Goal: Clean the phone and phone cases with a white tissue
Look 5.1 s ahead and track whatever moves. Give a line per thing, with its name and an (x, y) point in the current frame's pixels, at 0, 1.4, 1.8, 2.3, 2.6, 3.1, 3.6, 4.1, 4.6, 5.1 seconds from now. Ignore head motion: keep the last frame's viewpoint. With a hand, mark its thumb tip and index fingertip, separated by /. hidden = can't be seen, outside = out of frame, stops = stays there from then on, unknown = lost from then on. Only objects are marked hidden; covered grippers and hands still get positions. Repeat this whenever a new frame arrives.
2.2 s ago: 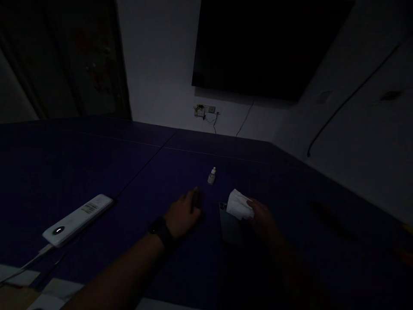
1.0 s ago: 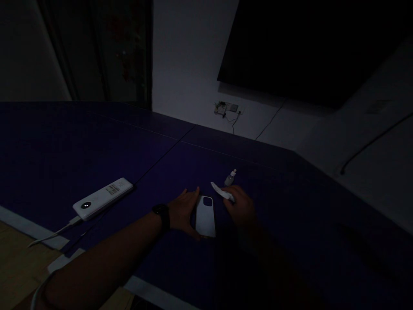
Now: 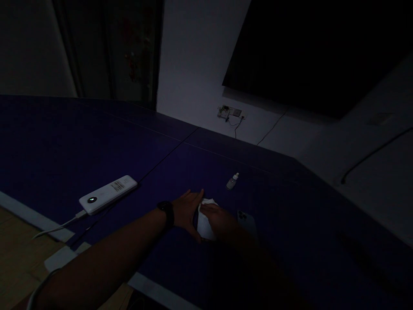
white tissue: (208, 205) (213, 203) (211, 202) (210, 202) (210, 202) (214, 212) (216, 212) (218, 216) (217, 214) (219, 217)
left hand: (201, 248)/(206, 192) (204, 250)/(210, 198) (203, 246)/(209, 197) (202, 247)/(209, 195) (203, 248)/(208, 196) (201, 233)/(195, 192) (196, 233)/(200, 205) (197, 234)/(198, 209) (196, 234)/(197, 210) (200, 233)/(201, 208)
right hand: (207, 220)/(196, 210) (209, 217)/(199, 207) (209, 216)/(198, 208) (211, 213)/(201, 205) (210, 214)/(200, 206) (224, 218)/(209, 211) (221, 229)/(207, 219) (222, 223)/(213, 220) (219, 220)/(212, 220) (225, 220)/(215, 219)

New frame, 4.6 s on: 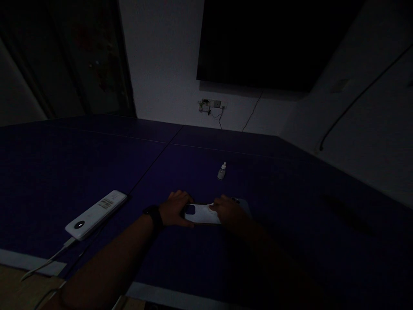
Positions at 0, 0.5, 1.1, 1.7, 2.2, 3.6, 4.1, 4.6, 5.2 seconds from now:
white tissue: (212, 207) (215, 208) (211, 208) (215, 220) (211, 220) (216, 216) (206, 207) (203, 220) (209, 222)
right hand: (215, 212)/(209, 213) (221, 210)/(212, 212) (212, 220)/(203, 223) (217, 218)/(206, 223) (212, 219)/(200, 224) (221, 215)/(210, 216) (209, 214)/(200, 210) (207, 219)/(196, 220) (213, 220)/(203, 226)

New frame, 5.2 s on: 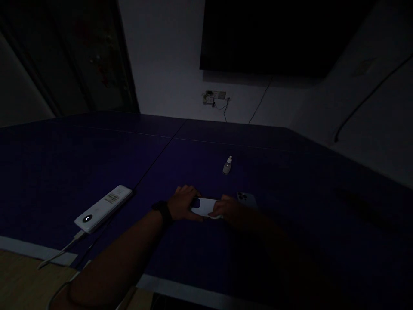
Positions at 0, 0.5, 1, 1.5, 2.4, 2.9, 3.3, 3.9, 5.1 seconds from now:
white tissue: (215, 216) (211, 215) (218, 214) (212, 214) (217, 213) (203, 203) (219, 213) (220, 203) hidden
light-colored phone case: (208, 208) (208, 208) (209, 207) (209, 207) (209, 208) (206, 218) (205, 218) (208, 214) (208, 212)
left hand: (204, 223)/(201, 200) (202, 224)/(200, 200) (202, 224)/(200, 201) (203, 224)/(200, 201) (203, 224)/(200, 201) (196, 227)/(204, 204) (196, 226)/(204, 204) (199, 232)/(199, 206) (200, 227)/(197, 204)
right hand: (218, 214)/(209, 220) (216, 215)/(204, 217) (220, 213)/(211, 216) (220, 216)/(206, 215) (221, 211)/(210, 211) (213, 209)/(203, 211) (226, 219)/(223, 222) (224, 215)/(212, 210) (213, 219)/(212, 225)

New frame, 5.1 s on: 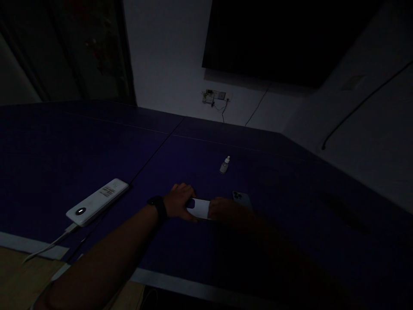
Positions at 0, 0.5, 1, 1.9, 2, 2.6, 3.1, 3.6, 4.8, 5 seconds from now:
right hand: (208, 216)/(207, 221) (211, 216)/(210, 221) (217, 214)/(215, 220) (209, 212)/(206, 216) (205, 212)/(202, 216) (211, 207)/(207, 212) (217, 207)/(213, 211) (219, 204)/(217, 207) (223, 207)/(220, 208) (218, 205)/(217, 208)

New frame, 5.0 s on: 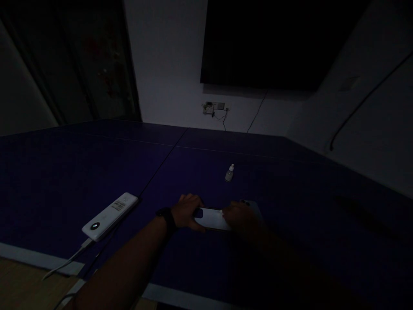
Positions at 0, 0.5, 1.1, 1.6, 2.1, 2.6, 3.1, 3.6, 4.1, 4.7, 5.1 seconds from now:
white tissue: (223, 214) (212, 211) (209, 206) (219, 226) (219, 227) (201, 217) (210, 224) (224, 224) (228, 231) (227, 225) (216, 230)
right hand: (226, 215)/(225, 218) (217, 214)/(216, 215) (209, 212)/(208, 214) (219, 223)/(213, 228) (216, 224)/(212, 229) (198, 225)/(193, 229) (212, 225)/(206, 230) (225, 223)/(220, 229) (228, 226)/(222, 230) (231, 232)/(227, 232) (220, 239)/(206, 230)

